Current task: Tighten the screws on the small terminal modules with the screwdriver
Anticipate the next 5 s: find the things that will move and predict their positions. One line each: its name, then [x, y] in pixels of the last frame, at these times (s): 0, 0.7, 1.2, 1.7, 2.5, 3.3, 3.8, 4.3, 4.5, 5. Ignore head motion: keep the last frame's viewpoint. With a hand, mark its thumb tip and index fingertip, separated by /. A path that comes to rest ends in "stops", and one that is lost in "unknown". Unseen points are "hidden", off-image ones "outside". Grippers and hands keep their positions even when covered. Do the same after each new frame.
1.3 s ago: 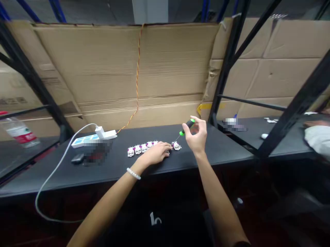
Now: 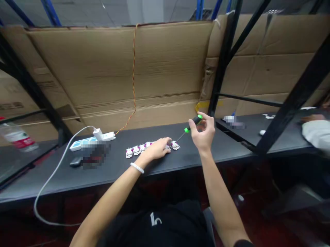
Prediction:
green and black screwdriver: [190, 127] [188, 128] [172, 135] [168, 138] [167, 139] [166, 142] stops
white and purple terminal module: hidden [155, 145] [156, 157] [157, 159] [157, 159] [159, 163] stops
left hand: [170, 151]/[173, 142] [152, 151]/[156, 145] [156, 163]/[159, 156] [159, 163]/[164, 156] [160, 164]/[164, 156] [164, 170]/[166, 161] stops
right hand: [190, 121]/[197, 114] [188, 122]/[194, 115] [172, 130]/[175, 118] [167, 133]/[169, 121] [166, 134]/[168, 123] [164, 137]/[166, 125] [167, 135]/[166, 125] stops

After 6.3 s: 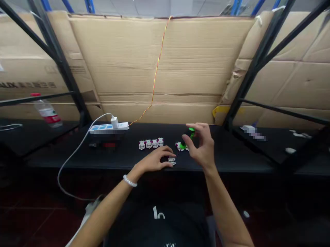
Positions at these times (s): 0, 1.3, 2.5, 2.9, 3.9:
right hand: [187, 134]/[185, 124] [185, 135]/[186, 120] [188, 134]/[188, 118] stops

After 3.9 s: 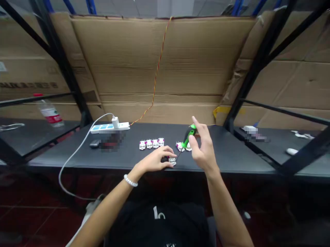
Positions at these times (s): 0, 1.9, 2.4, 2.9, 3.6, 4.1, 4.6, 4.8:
green and black screwdriver: [187, 140] [188, 141] [187, 140] [186, 140] [184, 140] [191, 142] [194, 141] [194, 142]
right hand: [189, 135]/[189, 117] [187, 137]/[189, 118] [185, 136]/[190, 117] [185, 136]/[186, 122] [185, 136]/[185, 121] [187, 133]/[189, 120] [190, 131]/[195, 115] [190, 132]/[197, 115]

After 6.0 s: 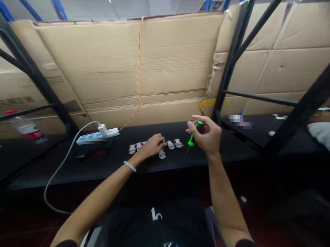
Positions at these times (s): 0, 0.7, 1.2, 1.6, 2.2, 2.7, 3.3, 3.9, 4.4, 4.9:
green and black screwdriver: [193, 139] [195, 138] [196, 135] [196, 136] [199, 139] [175, 140] [172, 141] [167, 139] stops
white and purple terminal module: [162, 154] [162, 154] [162, 154] [162, 154] [162, 154] [163, 159] [164, 160] [164, 161] [167, 160] [167, 160]
left hand: [166, 144]/[164, 147] [167, 142]/[164, 146] [164, 142]/[162, 147] [165, 142]/[164, 148] [163, 146]/[165, 148] [163, 163]/[167, 156] [164, 165]/[168, 157] [163, 166]/[167, 158] [162, 161]/[168, 158] [163, 160]/[169, 159]
right hand: [187, 123]/[191, 118] [191, 122]/[193, 118] [190, 122]/[198, 116] [191, 121]/[196, 118] [195, 118]/[197, 117] [176, 127]/[178, 120] [174, 129]/[176, 122] [163, 134]/[166, 120] [166, 133]/[164, 123] [168, 133]/[166, 123]

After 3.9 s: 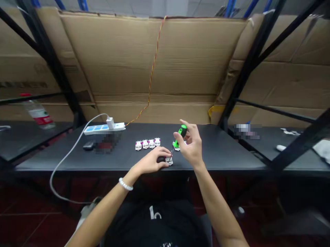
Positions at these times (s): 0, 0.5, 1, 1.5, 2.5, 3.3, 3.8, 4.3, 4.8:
right hand: [175, 134]/[179, 120] [179, 134]/[177, 123] [180, 134]/[179, 124] [183, 133]/[180, 122] [186, 133]/[182, 121] stops

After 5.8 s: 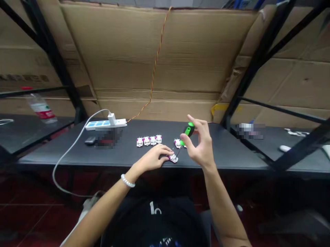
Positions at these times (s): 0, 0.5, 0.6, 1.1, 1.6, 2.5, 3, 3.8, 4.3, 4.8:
green and black screwdriver: [185, 138] [185, 137] [185, 137] [185, 138] [187, 137] [188, 131] [190, 130] [203, 127] stops
white and purple terminal module: [173, 158] [173, 158] [173, 158] [174, 158] [173, 158] [168, 153] [169, 150] [170, 145] [171, 143] [171, 143]
left hand: [170, 158]/[176, 156] [169, 158]/[175, 156] [169, 158]/[175, 156] [170, 158]/[175, 156] [170, 158]/[175, 156] [169, 155]/[173, 152] [168, 152]/[175, 151] [171, 148]/[175, 149] [170, 147]/[174, 143] [171, 148]/[175, 142]
right hand: [185, 133]/[187, 115] [187, 132]/[189, 113] [188, 132]/[189, 113] [186, 133]/[187, 115] [188, 131]/[190, 115] [187, 126]/[193, 119] [190, 124]/[196, 118] [205, 122]/[212, 115] stops

